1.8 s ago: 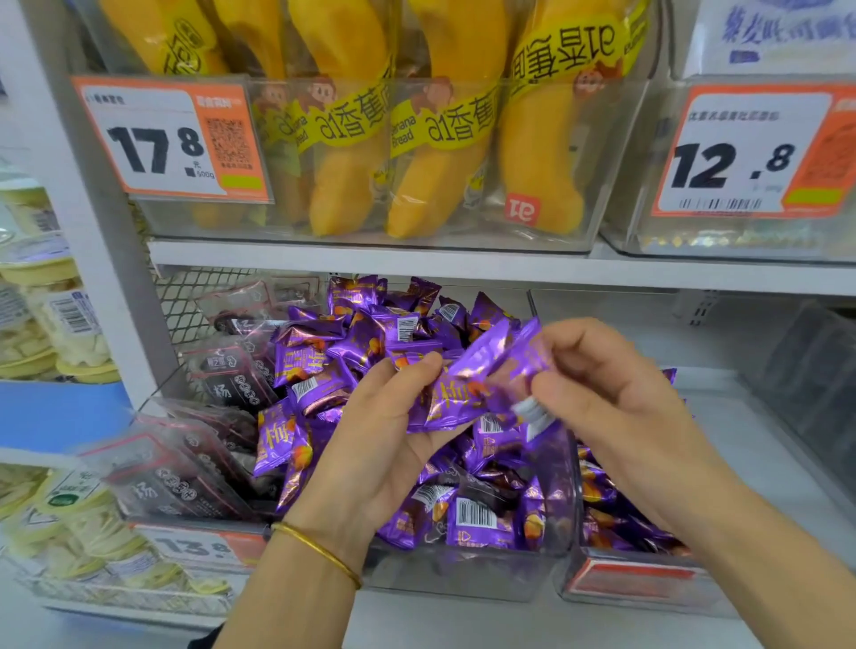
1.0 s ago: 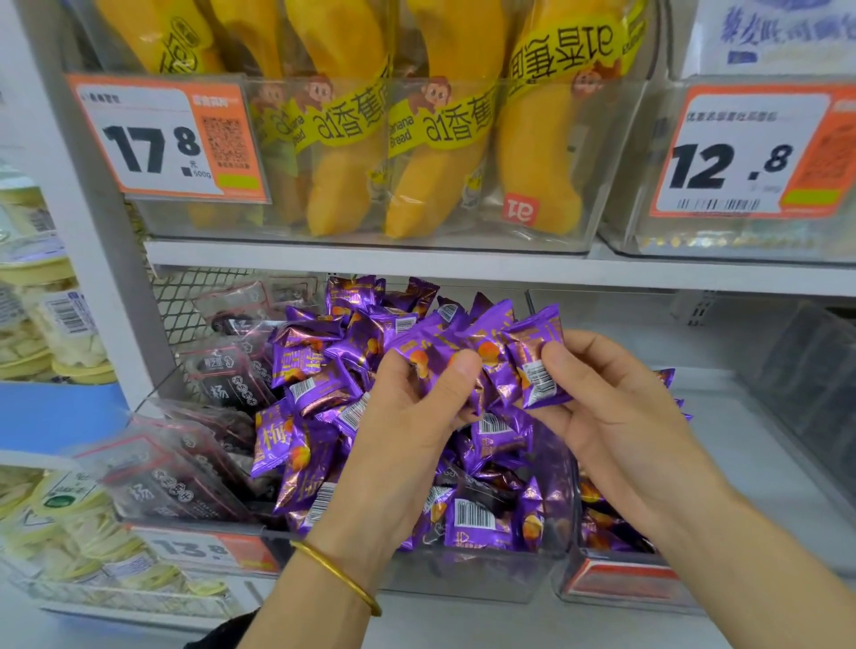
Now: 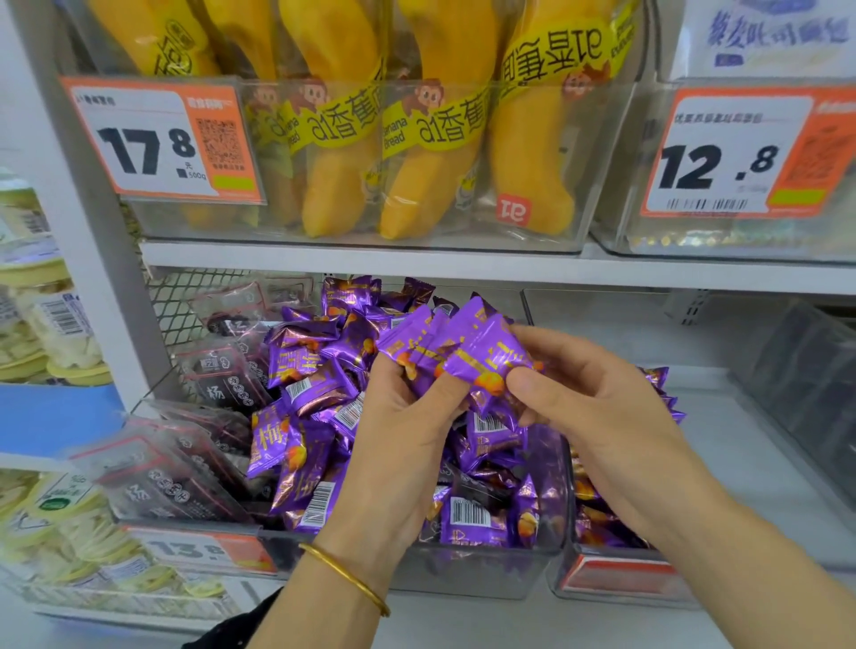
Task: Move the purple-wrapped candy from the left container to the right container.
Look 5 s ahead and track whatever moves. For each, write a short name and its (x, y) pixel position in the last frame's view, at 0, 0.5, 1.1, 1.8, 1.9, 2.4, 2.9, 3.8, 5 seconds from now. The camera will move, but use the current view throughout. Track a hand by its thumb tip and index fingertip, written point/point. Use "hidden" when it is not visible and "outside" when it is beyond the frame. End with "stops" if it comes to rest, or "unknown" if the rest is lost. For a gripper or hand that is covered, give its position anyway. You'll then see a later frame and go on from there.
bunch of purple-wrapped candies: (461, 348) (504, 346) (786, 395) (673, 440) (674, 441) (672, 441) (668, 444) hidden hidden
left hand: (483, 370)/(462, 331) (497, 367)/(498, 335) (647, 391)/(643, 352) (644, 446)/(630, 397) (645, 448)/(628, 398) (650, 463)/(632, 409) (652, 448)/(644, 399) (499, 438)/(487, 362) (403, 334)/(438, 349)
right hand: (495, 392)/(497, 335) (568, 392)/(497, 326) (852, 420)/(788, 382) (680, 469)/(671, 424) (676, 472)/(674, 422) (674, 475)/(670, 398) (700, 472)/(700, 392) (493, 415)/(497, 322) (474, 340)/(468, 331)

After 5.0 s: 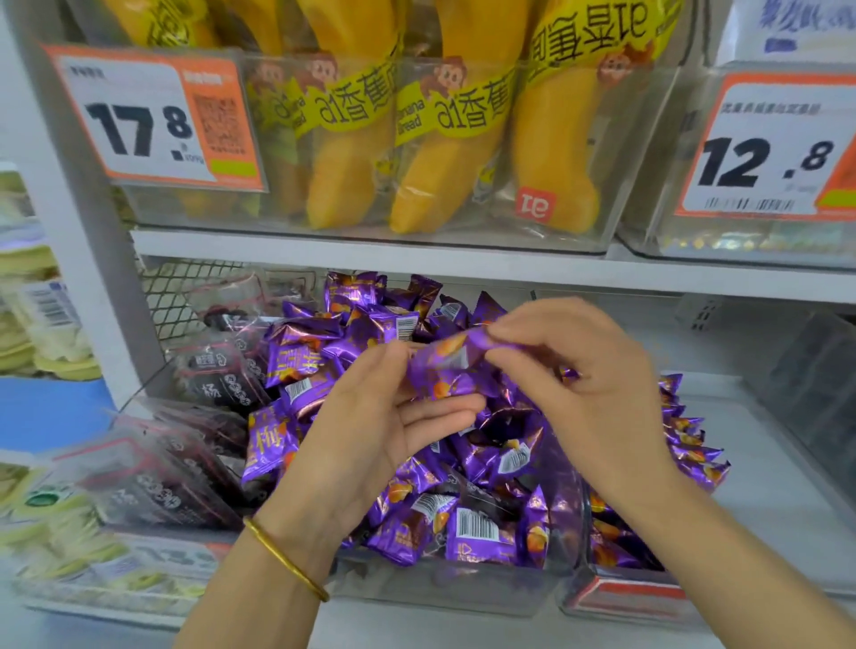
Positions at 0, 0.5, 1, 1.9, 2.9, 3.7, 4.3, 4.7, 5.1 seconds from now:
bunch of purple-wrapped candies: (448, 365) (395, 350) (448, 364) (439, 377) (506, 379) (509, 388) (604, 405) (845, 457) (743, 511)
left hand: (412, 335)/(448, 352) (388, 344)/(384, 320) (422, 371)/(426, 338) (438, 385)/(428, 333) (471, 397)/(458, 332) (532, 432)/(501, 336) (649, 479)/(588, 367) (747, 458)/(709, 365) (692, 496)/(689, 454)
right hand: (489, 344)/(482, 335) (450, 428)/(452, 348) (518, 399)/(494, 359) (516, 464)/(474, 442) (572, 424)/(591, 374) (521, 462)/(519, 364) (630, 483)/(645, 418) outside (770, 553)/(765, 510)

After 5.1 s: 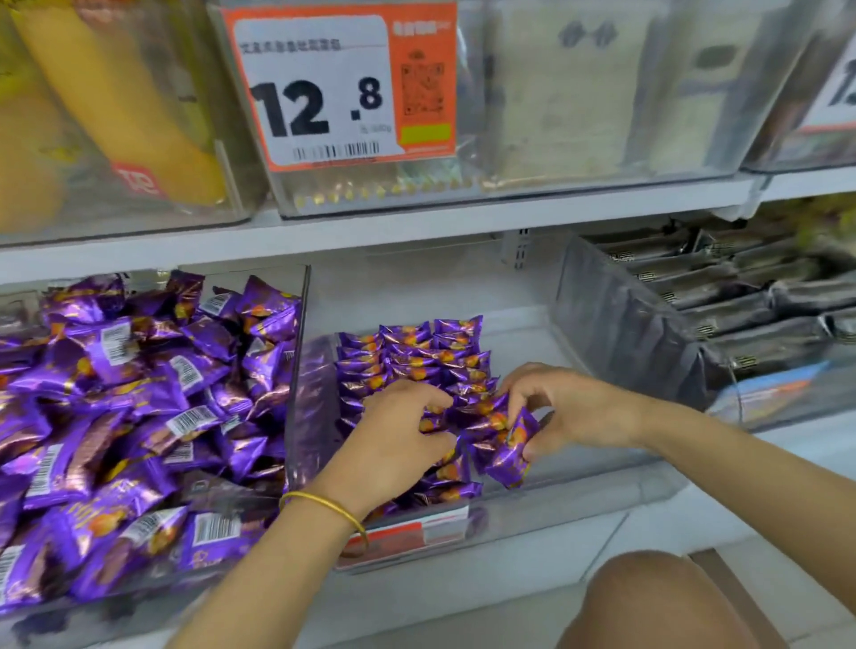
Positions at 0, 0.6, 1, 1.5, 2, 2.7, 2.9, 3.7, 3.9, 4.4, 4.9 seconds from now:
bunch of purple-wrapped candies: (498, 431) (503, 444) (499, 449) hidden hidden hidden hidden hidden hidden hidden hidden
bunch of purple-wrapped candies: hidden hidden hidden hidden hidden (121, 461) (111, 467) (442, 389) (559, 403) (598, 444) (599, 448)
left hand: (452, 431)/(455, 393) (463, 425)/(473, 407) (426, 408)/(447, 384) (164, 439)/(183, 421) (110, 608)/(165, 525) (36, 470)/(73, 456) (38, 441)/(103, 441) (446, 415)/(428, 320) (486, 403)/(495, 384) (535, 472)/(546, 445) (532, 482)/(525, 460)
right hand: (523, 461)/(508, 426) (516, 480)/(529, 442) (520, 466)/(530, 431) (346, 441)/(333, 438) (229, 516)/(228, 507) (153, 461)/(139, 417) (146, 468)/(105, 416) (462, 433)/(443, 367) (569, 409)/(562, 388) (605, 437)/(594, 426) (605, 443)/(599, 427)

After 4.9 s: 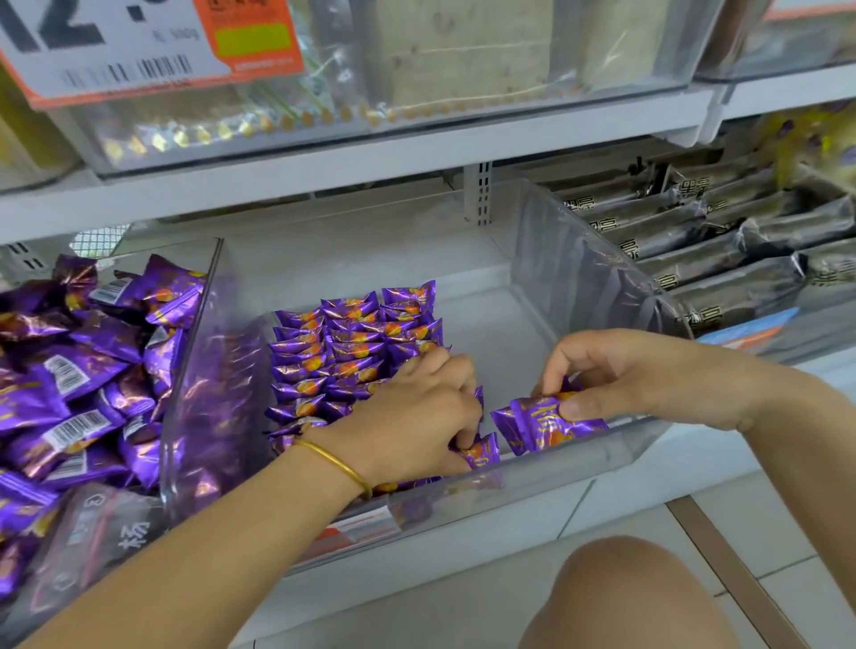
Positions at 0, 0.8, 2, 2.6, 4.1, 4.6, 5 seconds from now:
bunch of purple-wrapped candies: (546, 422) (478, 450) (461, 456) (459, 456) hidden hidden hidden
left hand: (481, 461)/(474, 436) (438, 435)/(460, 422) (426, 436)/(447, 429) (404, 425)/(453, 432) outside outside outside
right hand: (551, 416)/(546, 398) (483, 452)/(478, 440) (474, 481)/(482, 473) (479, 469)/(482, 432) (111, 443)/(43, 430) outside outside

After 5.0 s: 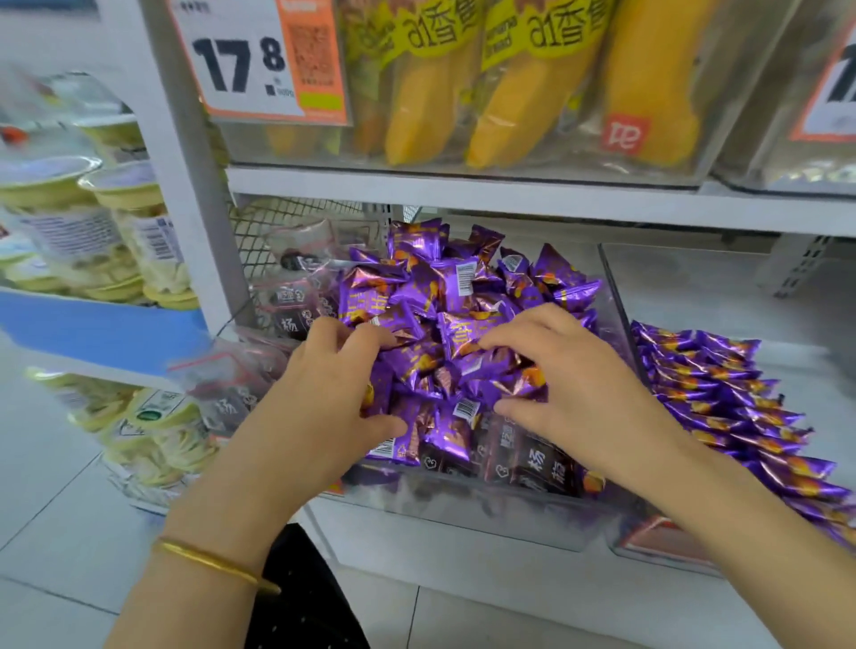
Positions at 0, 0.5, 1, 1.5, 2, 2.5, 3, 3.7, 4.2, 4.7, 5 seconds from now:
bunch of purple-wrapped candies: (502, 368) (502, 368) (558, 352) (620, 323) (608, 316) (615, 340) (600, 354) (808, 334) outside (814, 370) (811, 365)
left hand: (409, 424)/(404, 333) (452, 422)/(425, 385) (521, 373)/(524, 345) (550, 384)/(526, 313) (579, 344)/(562, 313) (553, 327)/(572, 315) (558, 340)/(554, 307) (735, 307)/(738, 293) (735, 360)/(716, 331) (756, 363)/(729, 331) (757, 364)/(733, 334)
right hand: (486, 403)/(464, 335) (490, 408)/(504, 351) (551, 403)/(537, 336) (630, 320)/(619, 301) (612, 329)/(597, 301) (595, 366)/(609, 316) (595, 367)/(608, 337) (749, 407)/(726, 289) (846, 375)/(847, 341) (789, 398)/(798, 360) (791, 397)/(794, 352)

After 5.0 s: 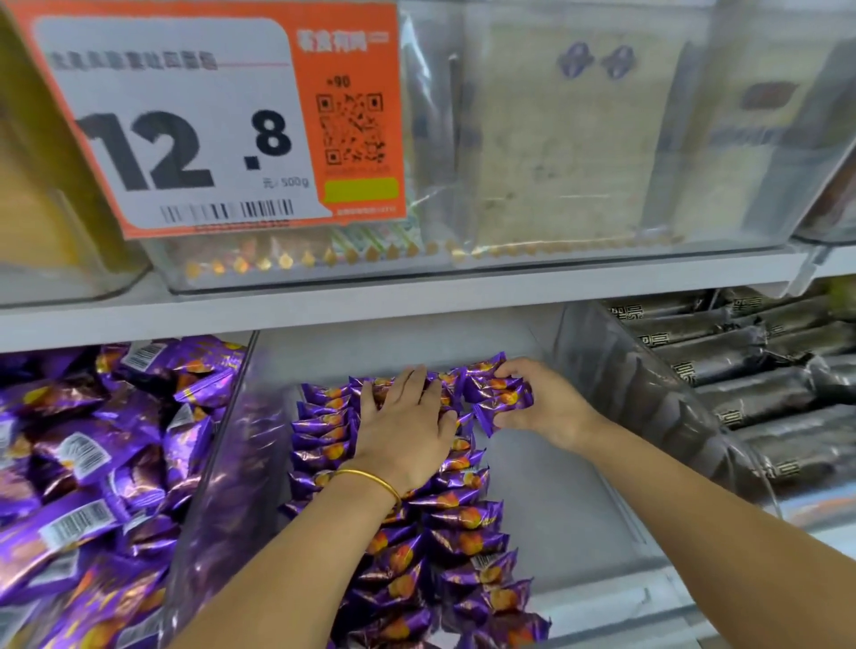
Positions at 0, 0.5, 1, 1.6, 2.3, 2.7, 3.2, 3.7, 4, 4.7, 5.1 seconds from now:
bunch of purple-wrapped candies: hidden hidden hidden hidden hidden outside (61, 463) (24, 468) (20, 469) (95, 463) (75, 489)
left hand: (450, 403)/(440, 370) (451, 407)/(439, 372) (447, 404)/(435, 369) (141, 443)/(179, 384) (204, 459)/(207, 408) (42, 533)/(31, 468) (18, 481)/(44, 437) (13, 476)/(51, 405) (17, 508)/(50, 434) (79, 506)/(70, 418) (77, 509)/(39, 375)
right hand: (495, 422)/(496, 374) (484, 416)/(513, 358) (483, 428)/(514, 374) (282, 425)/(282, 353) (258, 433)/(251, 378) (139, 435)/(113, 341) (140, 400)/(128, 388) (2, 457)/(38, 426) (18, 492)/(44, 462) (105, 490)/(93, 429) (56, 528)/(70, 449)

